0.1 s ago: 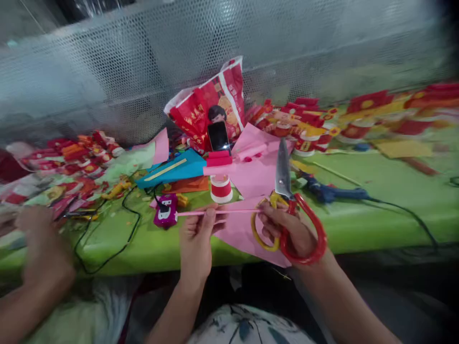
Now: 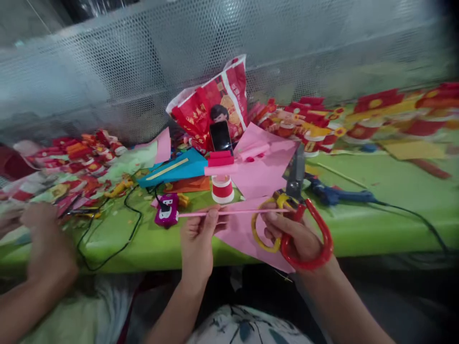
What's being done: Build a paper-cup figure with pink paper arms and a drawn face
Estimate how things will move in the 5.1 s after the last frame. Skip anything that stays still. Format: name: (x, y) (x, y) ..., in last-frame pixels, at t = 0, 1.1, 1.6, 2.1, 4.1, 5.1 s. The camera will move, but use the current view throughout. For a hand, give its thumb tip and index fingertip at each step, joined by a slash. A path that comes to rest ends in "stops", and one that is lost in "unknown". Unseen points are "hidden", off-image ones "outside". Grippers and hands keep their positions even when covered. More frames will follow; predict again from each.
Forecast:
red and yellow handled scissors: (293, 203) (311, 203) hidden hidden hidden (317, 239)
narrow pink paper strip: (235, 212) (191, 220) (182, 226) (190, 224) (200, 223) (217, 210)
pink paper sheet: (247, 232) (247, 232) (247, 232) hidden (258, 163) (258, 163)
left hand: (215, 209)/(217, 207) (216, 212)/(215, 211) (205, 220)/(207, 222) (203, 223)/(204, 221) (210, 222)/(212, 217) (220, 211)/(222, 207)
right hand: (266, 211)/(267, 210) (288, 223)/(280, 222) unknown

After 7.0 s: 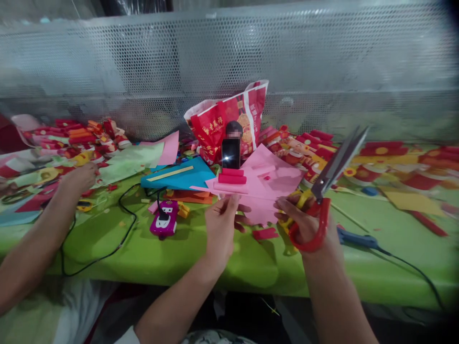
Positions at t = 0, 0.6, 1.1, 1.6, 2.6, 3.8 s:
red and yellow handled scissors: (317, 193) (316, 196) (311, 196) (304, 197) (308, 198) (300, 278)
narrow pink paper strip: (235, 193) (231, 195) (227, 196) (226, 198) (224, 199) (210, 206)
left hand: (241, 193)/(243, 200) (245, 195)/(241, 202) (244, 196)/(240, 200) (240, 197)/(238, 201) (242, 201)/(240, 202) (242, 205)/(237, 207)
right hand: (277, 199)/(286, 199) (281, 198)/(286, 200) (277, 198)/(282, 198) (274, 198)/(280, 201) (273, 200)/(277, 202) (312, 296)/(275, 284)

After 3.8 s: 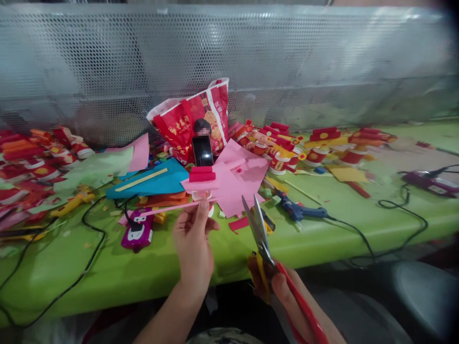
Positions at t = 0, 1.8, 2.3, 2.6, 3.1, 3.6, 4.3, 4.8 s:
red and yellow handled scissors: (267, 258) hidden (304, 274) (301, 271) (297, 267) (294, 264) (290, 260) hidden
narrow pink paper strip: (178, 207) (206, 254) (206, 246) (211, 250) (210, 252) (208, 252) (202, 255) (217, 227)
left hand: (208, 201)/(206, 203) (217, 243)/(211, 249) (206, 246)/(205, 255) (213, 253)/(209, 260) (214, 254)/(207, 260) (213, 253)/(204, 260) (213, 247)/(206, 253) (220, 224)/(221, 226)

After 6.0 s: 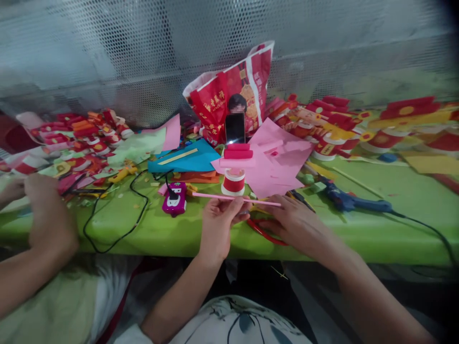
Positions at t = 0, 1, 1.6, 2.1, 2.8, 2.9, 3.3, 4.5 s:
narrow pink paper strip: (237, 199) (254, 200) (254, 202) (256, 209) (255, 209) (254, 210) (253, 205) (255, 195)
left hand: (243, 197)/(240, 198) (233, 190)/(229, 193) (235, 192)/(237, 188) (254, 202)/(256, 197) (257, 205)/(257, 201) (256, 205)/(255, 205) (238, 195)/(235, 201) (227, 190)/(222, 195)

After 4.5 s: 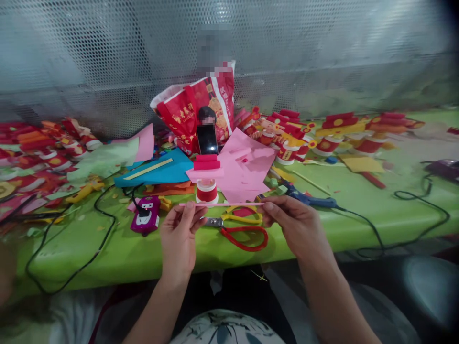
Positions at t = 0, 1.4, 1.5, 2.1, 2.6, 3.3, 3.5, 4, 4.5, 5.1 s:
narrow pink paper strip: (222, 204) (285, 173) (285, 173) (253, 208) (249, 216) (251, 217) (247, 219) (248, 220) (262, 244) (263, 245)
left hand: (194, 203)/(191, 208) (190, 187)/(179, 177) (187, 187)/(175, 177) (253, 221)/(249, 211) (243, 217)/(240, 211) (234, 215)/(233, 213) (236, 217)/(233, 210) (237, 220)/(231, 206) (252, 241)/(253, 219) (253, 241)/(250, 216)
right hand: (264, 204)/(262, 202) (300, 177)/(303, 175) (300, 175)/(302, 173) (308, 218)/(303, 217) (296, 219)/(293, 218) (292, 221)/(289, 219) (289, 222)/(287, 226) (285, 221)/(283, 217) (251, 229)/(248, 234) (249, 226)/(244, 233)

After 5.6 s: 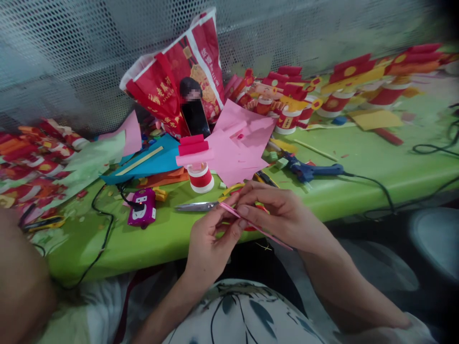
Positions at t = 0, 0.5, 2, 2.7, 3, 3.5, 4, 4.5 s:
red and yellow handled scissors: (217, 205) (222, 206) (240, 224) (239, 225) (239, 224) (237, 224) (234, 224) (232, 224)
narrow pink paper strip: (255, 226) (215, 219) (170, 215) stops
left hand: (244, 221)/(240, 194) (200, 211)/(198, 206) (162, 215)/(166, 213) (163, 213)/(169, 215) (164, 214)/(171, 215) (164, 213)/(173, 214) (166, 212)/(175, 215) (169, 213)/(176, 216)
right hand: (239, 207)/(235, 217) (244, 206)/(237, 205) (244, 242)/(241, 209) (245, 242)/(236, 210) (248, 238)/(236, 209) (245, 241)/(234, 212) (240, 241)/(233, 213) (240, 234)/(231, 212)

